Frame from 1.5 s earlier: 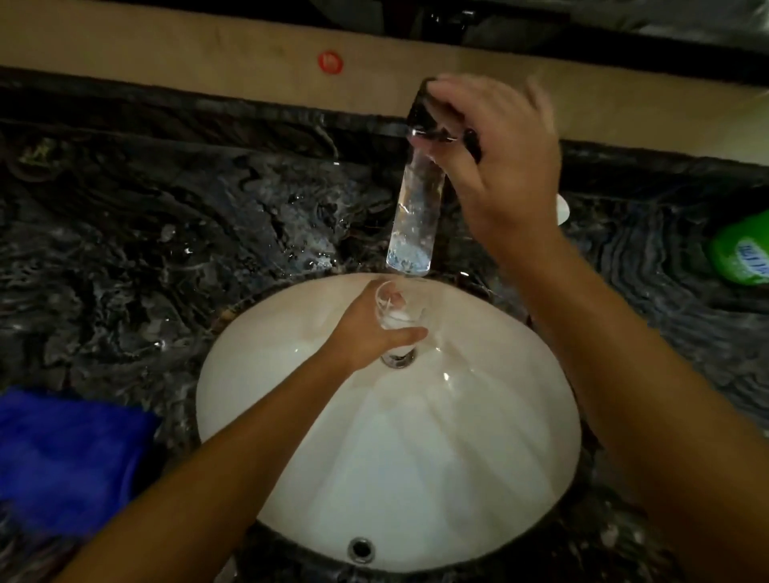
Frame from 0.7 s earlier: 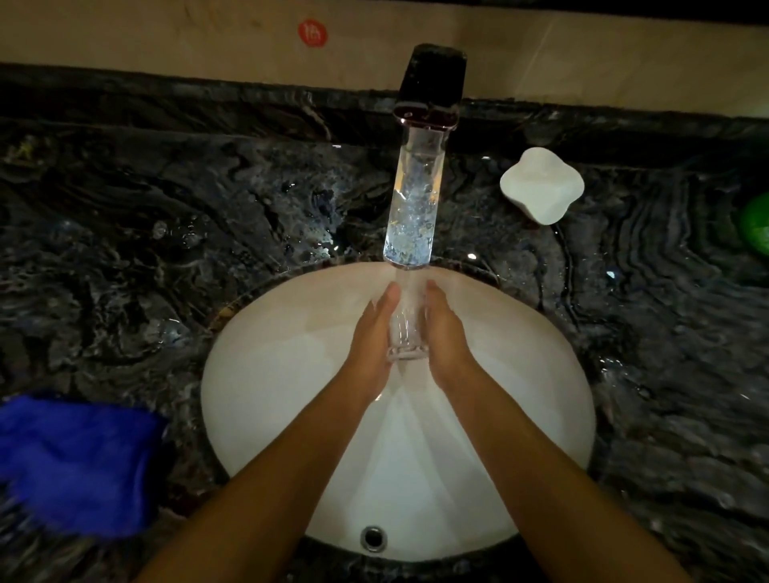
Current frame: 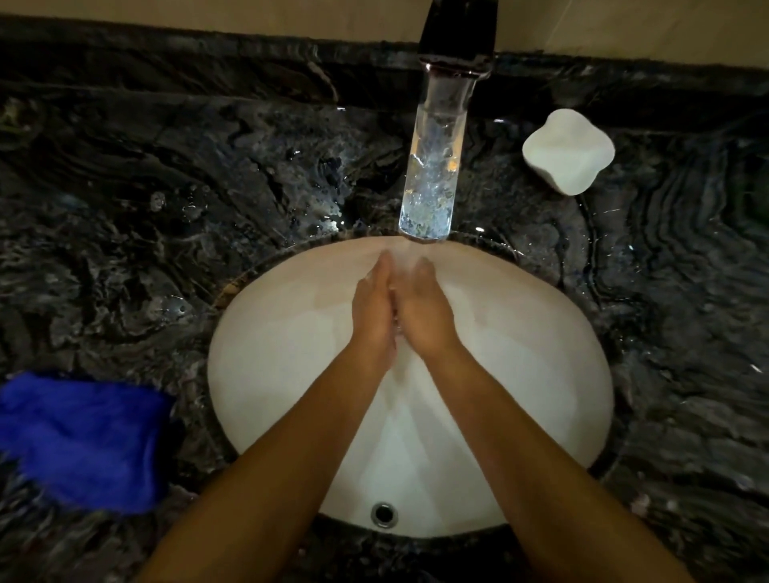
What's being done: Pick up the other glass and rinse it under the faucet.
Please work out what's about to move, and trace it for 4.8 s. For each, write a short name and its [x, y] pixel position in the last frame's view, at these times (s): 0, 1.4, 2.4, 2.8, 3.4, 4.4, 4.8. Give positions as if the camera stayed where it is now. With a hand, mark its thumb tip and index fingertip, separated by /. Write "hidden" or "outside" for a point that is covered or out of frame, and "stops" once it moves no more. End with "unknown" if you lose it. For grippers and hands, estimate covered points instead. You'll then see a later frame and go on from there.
clear drinking glass: [396, 301] [404, 294] [409, 307] [389, 311] [403, 295] [398, 293] [416, 292]
left hand: [389, 259]/[414, 273] [385, 255]/[395, 263] [387, 279]/[398, 286] [376, 278]/[406, 290] [381, 259]/[406, 280] [389, 263]/[421, 277] [403, 257]/[387, 265]
right hand: [403, 267]/[395, 272] [416, 259]/[407, 270] [410, 261]/[410, 275] [384, 276]/[394, 275] [401, 250]/[398, 270] [388, 311]/[400, 272] [440, 287]/[431, 276]

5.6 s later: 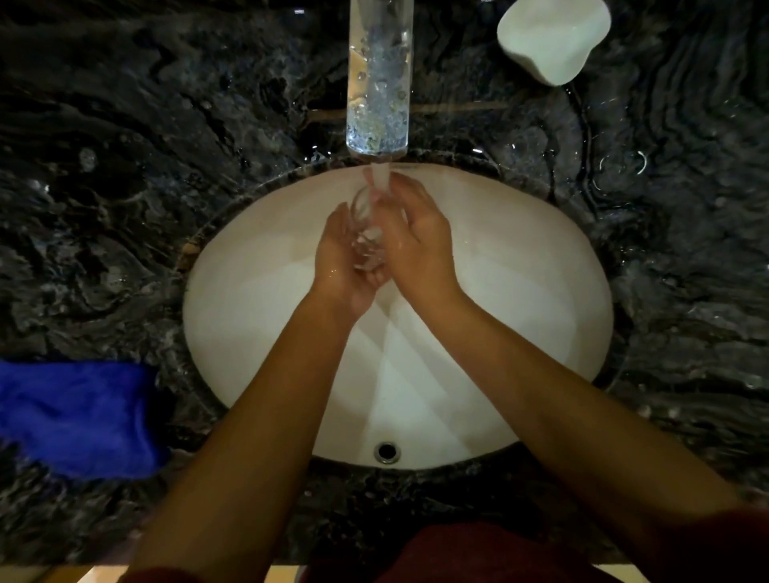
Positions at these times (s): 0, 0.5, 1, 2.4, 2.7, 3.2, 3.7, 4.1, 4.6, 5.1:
clear drinking glass: [369, 231] [380, 227] [366, 229] [378, 238] [388, 244] [381, 241] [376, 235] [386, 221] [380, 222] [372, 223]
left hand: [349, 210]/[383, 213] [355, 210]/[381, 211] [346, 208]/[376, 220] [370, 214]/[380, 234] [359, 194]/[376, 211] [365, 215]/[379, 235] [346, 202]/[366, 207] [347, 206]/[356, 202] [374, 223]/[383, 213] [380, 195]/[399, 214]
right hand: [377, 196]/[377, 183] [391, 203]/[399, 196] [353, 230]/[359, 251] [366, 209]/[381, 205] [389, 237]/[393, 264] [384, 214]/[397, 220] [361, 202]/[381, 221] [400, 233]/[401, 239] [399, 223]/[414, 190] [371, 194]/[386, 185]

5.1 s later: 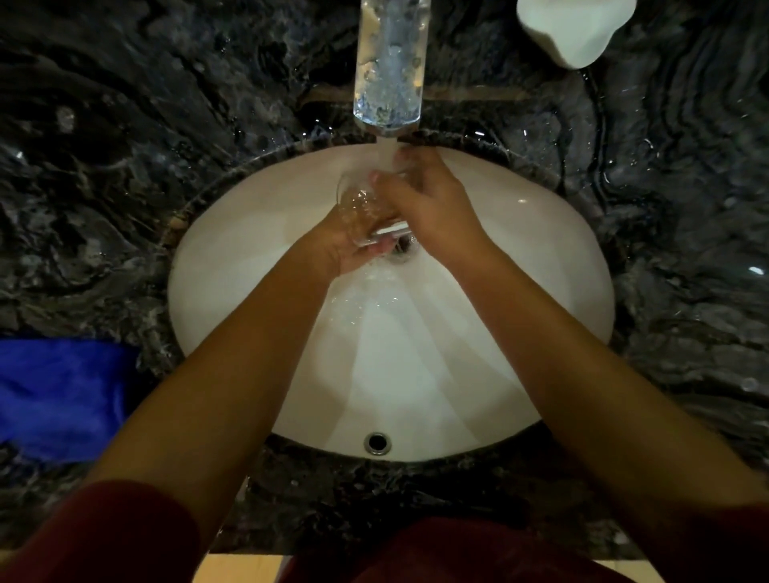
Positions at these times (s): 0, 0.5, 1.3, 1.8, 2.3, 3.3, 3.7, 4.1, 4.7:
clear drinking glass: [373, 207] [401, 205] [382, 225] [380, 237] [388, 225] [378, 265] [398, 296] [313, 306] [231, 523]
left hand: [383, 178]/[400, 199] [381, 220]/[393, 201] [406, 192]/[386, 201] [352, 200]/[412, 228] [384, 169]/[385, 191] [349, 198]/[423, 251] [407, 255]/[427, 286] [359, 354]/[333, 238] outside/[229, 374]
right hand: [374, 175]/[390, 166] [417, 164]/[389, 200] [404, 160]/[376, 186] [391, 181]/[386, 214] [399, 174]/[397, 177] [390, 184]/[422, 259] [391, 192]/[424, 250] [398, 265]/[355, 190] outside

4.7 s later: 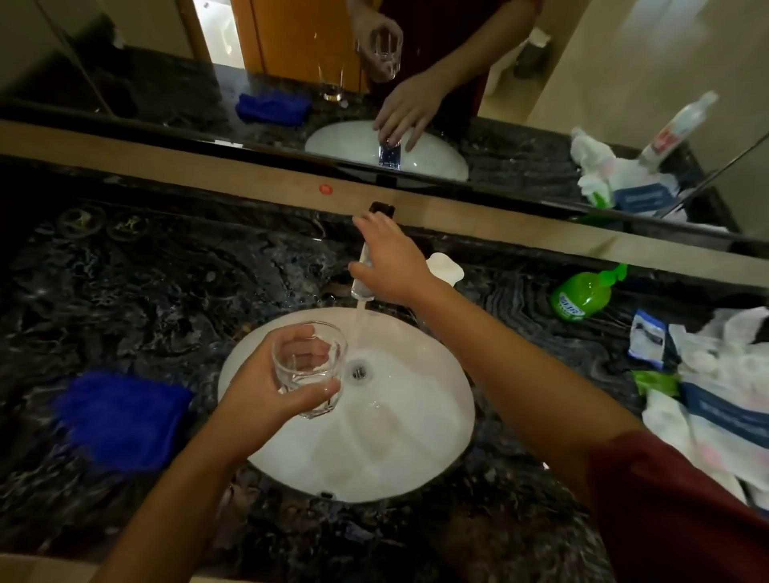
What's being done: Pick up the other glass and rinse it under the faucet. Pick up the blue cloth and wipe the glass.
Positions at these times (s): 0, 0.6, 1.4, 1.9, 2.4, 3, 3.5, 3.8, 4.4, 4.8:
clear drinking glass: [310, 367] [222, 432] [236, 470] [193, 578] outside outside outside [53, 476] [450, 425] [503, 423]
blue cloth: [124, 418] [124, 418] [124, 418] [124, 418] [124, 418] [106, 416] [116, 402] [244, 428] [474, 407] [543, 394]
chrome faucet lever: [381, 214] [379, 220] [376, 230] stops
left hand: [343, 392]/[316, 334] [239, 459]/[235, 385] [265, 508]/[232, 418] outside/[180, 535] outside outside outside [32, 508]/[72, 422] [495, 471]/[432, 364] [511, 431]/[496, 420]
right hand: [353, 262]/[359, 215] [337, 287]/[352, 242] [276, 459]/[261, 417] [252, 552]/[218, 511] [135, 515]/[108, 480] [121, 453]/[92, 409] [108, 397]/[100, 379] [239, 376]/[221, 375] [514, 385]/[451, 364] [534, 390]/[538, 352]

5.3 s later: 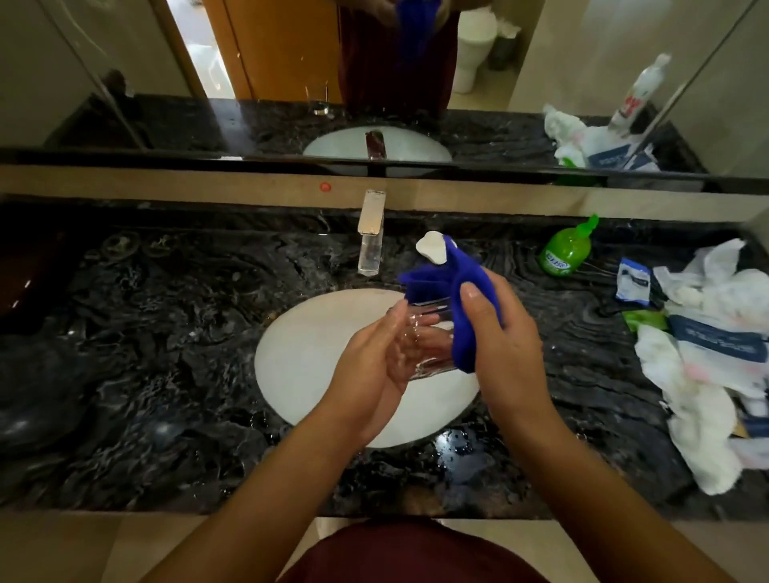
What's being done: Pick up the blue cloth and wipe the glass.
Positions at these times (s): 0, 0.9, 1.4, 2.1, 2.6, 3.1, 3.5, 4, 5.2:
clear drinking glass: [427, 338] [404, 289] [410, 286] [418, 282] [381, 293] [406, 323] [428, 292] hidden [460, 315]
blue cloth: [454, 295] [435, 297] [411, 261] [440, 308] [433, 247] [406, 298] [449, 283] [470, 240] [510, 275]
left hand: [398, 305]/[433, 313] [375, 273]/[407, 279] [376, 274]/[408, 268] [386, 250]/[415, 256] [352, 254]/[410, 261] [372, 248]/[420, 267] [388, 244]/[419, 249] [393, 247]/[424, 266] [426, 273]/[471, 274]
right hand: [466, 288]/[452, 264] [436, 300]/[444, 268] [399, 291]/[386, 259] [443, 271]/[410, 260] [412, 284]/[406, 249] [395, 272]/[384, 272] [456, 245]/[409, 251] [438, 270]/[432, 231] [517, 230]/[507, 221]

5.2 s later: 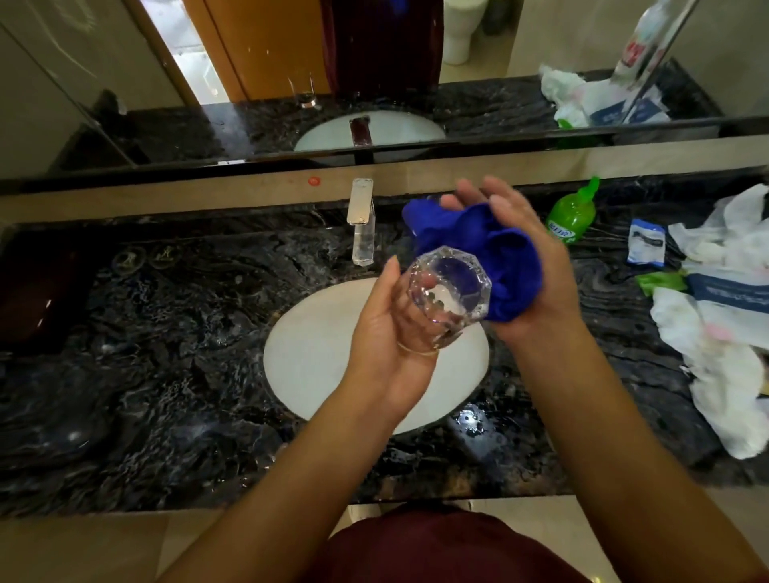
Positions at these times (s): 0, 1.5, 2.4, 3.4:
clear drinking glass: [440, 298] [476, 280] [425, 224] [427, 239]
blue cloth: [483, 252] [469, 249] [483, 232] [501, 202]
left hand: [401, 259]/[447, 255] [433, 269]/[468, 270] [390, 221]/[431, 229] [416, 240]/[450, 235]
right hand: [486, 204]/[474, 196] [503, 222]/[474, 230] [458, 220]/[497, 179] [457, 205]/[480, 177]

